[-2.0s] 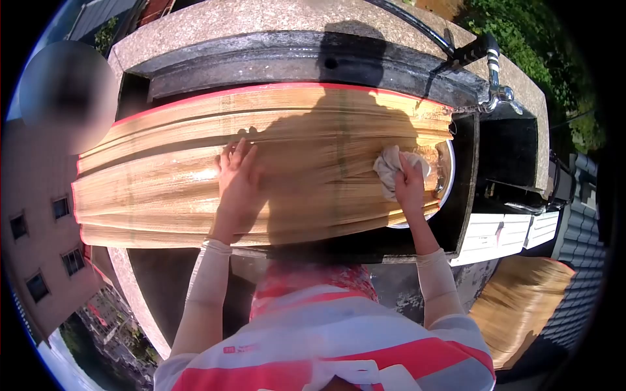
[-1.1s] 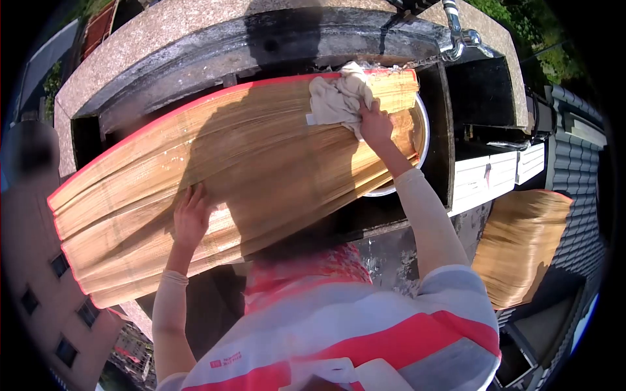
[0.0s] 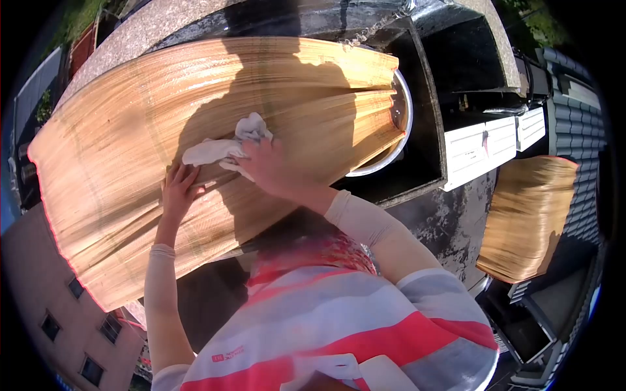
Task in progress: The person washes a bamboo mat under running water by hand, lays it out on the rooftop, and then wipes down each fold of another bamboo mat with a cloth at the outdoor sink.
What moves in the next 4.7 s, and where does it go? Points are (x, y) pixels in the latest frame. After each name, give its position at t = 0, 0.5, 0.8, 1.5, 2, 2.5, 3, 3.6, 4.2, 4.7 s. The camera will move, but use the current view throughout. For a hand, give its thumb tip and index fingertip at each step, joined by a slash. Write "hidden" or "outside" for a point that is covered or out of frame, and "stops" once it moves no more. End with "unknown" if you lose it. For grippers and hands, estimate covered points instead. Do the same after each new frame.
bamboo mat with red trim: (220, 147) (216, 117) (225, 112) (225, 128) (219, 127) (205, 107) (208, 109) (223, 106) (218, 92) (218, 86)
white cloth: (230, 145) (373, 91) (363, 93) (246, 156) (381, 120) (331, 61) (180, 122) (366, 114) (456, 90) (216, 51)
left hand: (202, 188)/(196, 168) (166, 17)/(151, 25) (192, 61)/(180, 28) (234, 209)/(241, 189) (213, 185)/(217, 172) (195, 69)/(187, 36) (152, 169)/(166, 163) (151, 141)/(159, 134) (98, 112)/(132, 83) (186, 125)/(164, 74)
right hand: (246, 163)/(242, 157) (384, 123)/(375, 107) (367, 113)/(368, 112) (263, 185)/(263, 183) (405, 130)/(391, 118) (362, 102)/(335, 74) (207, 122)/(196, 114) (384, 129)/(390, 116) (471, 118)/(473, 89) (197, 97)/(183, 66)

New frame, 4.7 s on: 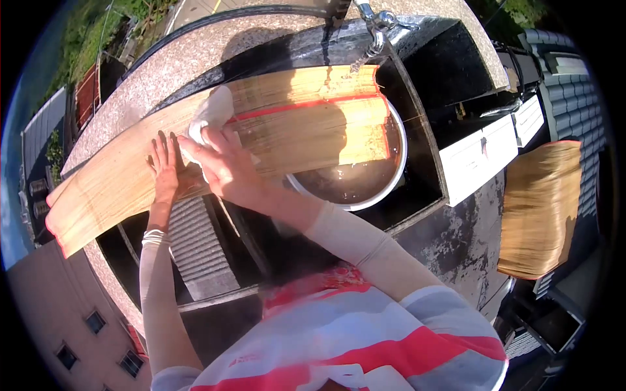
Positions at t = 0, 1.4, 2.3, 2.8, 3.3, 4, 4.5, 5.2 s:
bamboo mat with red trim: (220, 142) (195, 186) (212, 172) (200, 177) (225, 173) (227, 172) (226, 166) (239, 170)
white cloth: (211, 122) (339, 145) (344, 124) (368, 132) (199, 168) (370, 123) (337, 134) (372, 132)
left hand: (196, 179)/(169, 135) (182, 184)/(174, 170) (172, 135)/(170, 135) (172, 157)/(176, 152) (185, 186)/(185, 170) (192, 187)/(193, 178) (256, 194)/(246, 169) (270, 218)/(270, 214)
right hand: (202, 164)/(185, 140) (356, 149)/(353, 137) (350, 146)/(352, 140) (380, 146)/(368, 129) (195, 204)/(182, 196) (374, 148)/(369, 140) (317, 161)/(305, 143) (390, 147)/(384, 131)

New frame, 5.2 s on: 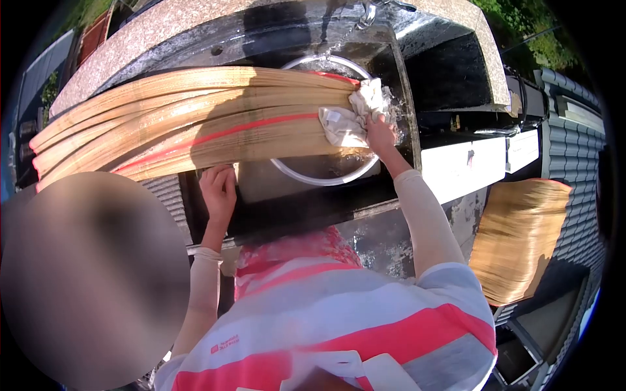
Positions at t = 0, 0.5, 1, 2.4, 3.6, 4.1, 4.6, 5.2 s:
bamboo mat with red trim: (210, 119) (190, 119) (180, 138) (133, 141) (44, 321) (284, 111) (281, 86) (303, 78)
white cloth: (356, 114) (242, 193) (250, 166) stops
left hand: (231, 173)/(231, 169) (207, 162)/(217, 159) (164, 184)/(165, 184) (115, 169)/(121, 144) unknown
right hand: (370, 131)/(369, 115) (269, 213)/(247, 201) (221, 165)/(212, 153) (165, 184)/(158, 139) (218, 236)/(215, 193) (311, 205)/(315, 197) (300, 104)/(314, 71) (252, 172)/(242, 156)

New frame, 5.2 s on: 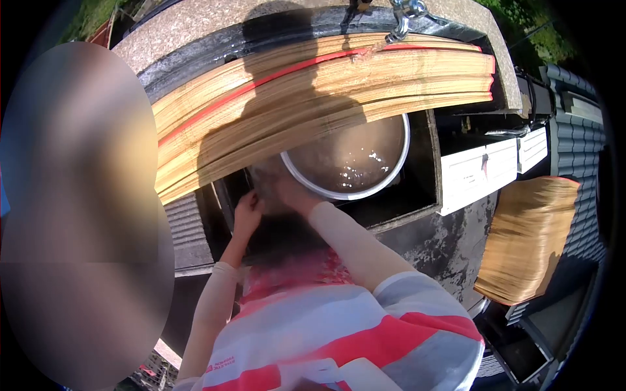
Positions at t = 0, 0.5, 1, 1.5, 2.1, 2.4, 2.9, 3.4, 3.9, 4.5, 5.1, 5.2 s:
bamboo mat with red trim: (298, 93) (298, 93) (298, 93) (312, 84) (309, 111) (310, 109) (297, 115) (306, 114) (328, 117) (291, 102) (234, 136) (234, 137)
white cloth: (269, 184) (295, 178) (337, 160) (336, 142) (348, 81) (379, 85) (197, 135) (392, 85) (388, 116) (356, 111) (296, 131) (328, 120)
left hand: (261, 200)/(255, 189) (264, 174)/(267, 167) (326, 161)/(321, 138) (206, 148)/(222, 138) (191, 170)/(192, 166) (199, 183)/(212, 184) (237, 183)/(235, 168) (230, 173)/(227, 153) (212, 139)/(197, 96) (138, 156)/(136, 113) (107, 168)/(102, 136) (152, 150)/(152, 115)
right hand: (273, 187)/(262, 170) (297, 198)/(308, 171) (347, 158)/(342, 145) (333, 160)/(345, 131) (375, 97)/(366, 80) (402, 105)/(393, 83) (214, 159)/(198, 157) (422, 106)/(412, 86) (409, 150)/(402, 128) (360, 148)/(365, 124) (329, 132)/(329, 109) (356, 122)/(351, 96)

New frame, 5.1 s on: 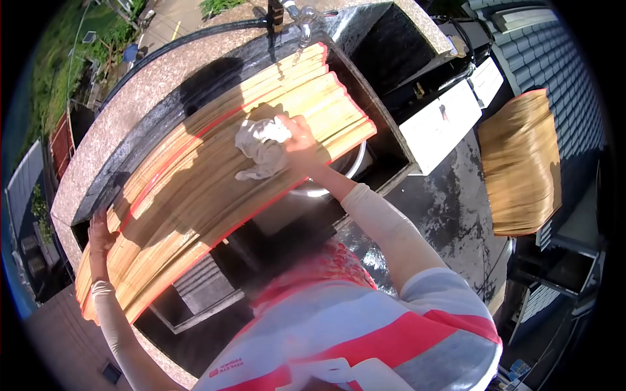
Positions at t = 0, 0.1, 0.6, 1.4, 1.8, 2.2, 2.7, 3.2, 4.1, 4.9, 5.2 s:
bamboo mat with red trim: (215, 176) (215, 174) (208, 169) (207, 180) (196, 196) (215, 193) (224, 186) (203, 200) (194, 228) (212, 196) (206, 159)
white cloth: (261, 147) (282, 128) (308, 143) (301, 139) (242, 165) (204, 188) (309, 138) (308, 138) (234, 164) (281, 116) (274, 97)
left hand: (114, 234)/(101, 206) (150, 203)/(142, 173) (300, 156)/(288, 136) (285, 176)/(268, 157) (222, 222)/(213, 215) (235, 245)/(231, 240) (227, 229)/(218, 222) (214, 211)/(214, 204) (262, 255)/(262, 249) (198, 194)/(197, 188) (173, 129)/(168, 109)
right hand: (287, 137)/(279, 119) (304, 121)/(291, 101) (318, 145)/(314, 131) (317, 143)/(311, 128) (238, 193)/(229, 174) (228, 194)/(213, 193) (324, 143)/(325, 129) (297, 150)/(300, 138) (231, 199)/(237, 187) (297, 113)/(285, 109) (284, 105)/(264, 92)

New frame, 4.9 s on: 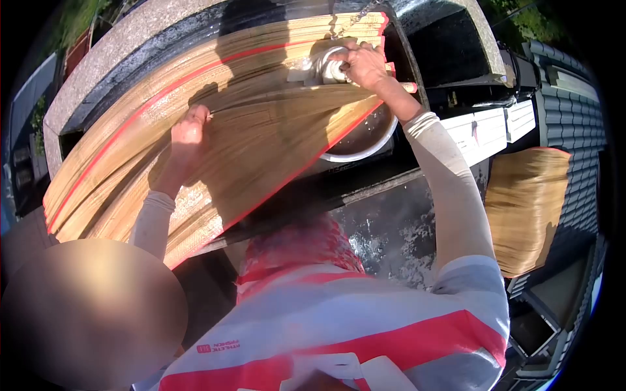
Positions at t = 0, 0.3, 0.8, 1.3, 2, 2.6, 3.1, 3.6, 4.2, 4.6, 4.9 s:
bamboo mat with red trim: (220, 127) (225, 87) (241, 78) (236, 84) (169, 114) (199, 107) (198, 93) (203, 80) (206, 89) (212, 86) (186, 91)
white cloth: (325, 65) (333, 38) (250, 101) (345, 97) (181, 119) (278, 69) (403, 113) (349, 108) (165, 104) (288, 48) (339, 66)
left hand: (205, 121)/(205, 114) (199, 45)/(201, 23) (225, 128)/(209, 106) (246, 136)/(252, 112) (154, 177)/(129, 154) (125, 200)/(130, 185) (53, 98)/(57, 100) (94, 122)/(97, 124) (126, 131)/(124, 128) (119, 102)/(111, 108) (147, 143)/(136, 107)
right hand: (343, 68)/(331, 60) (340, 50)/(324, 28) (270, 110)/(256, 91) (363, 100)/(364, 80) (185, 138)/(168, 119) (313, 71)/(306, 55) (422, 115)/(423, 98) (366, 106)/(363, 82) (153, 132)/(137, 125) (325, 58)/(314, 43) (349, 97)/(361, 71)

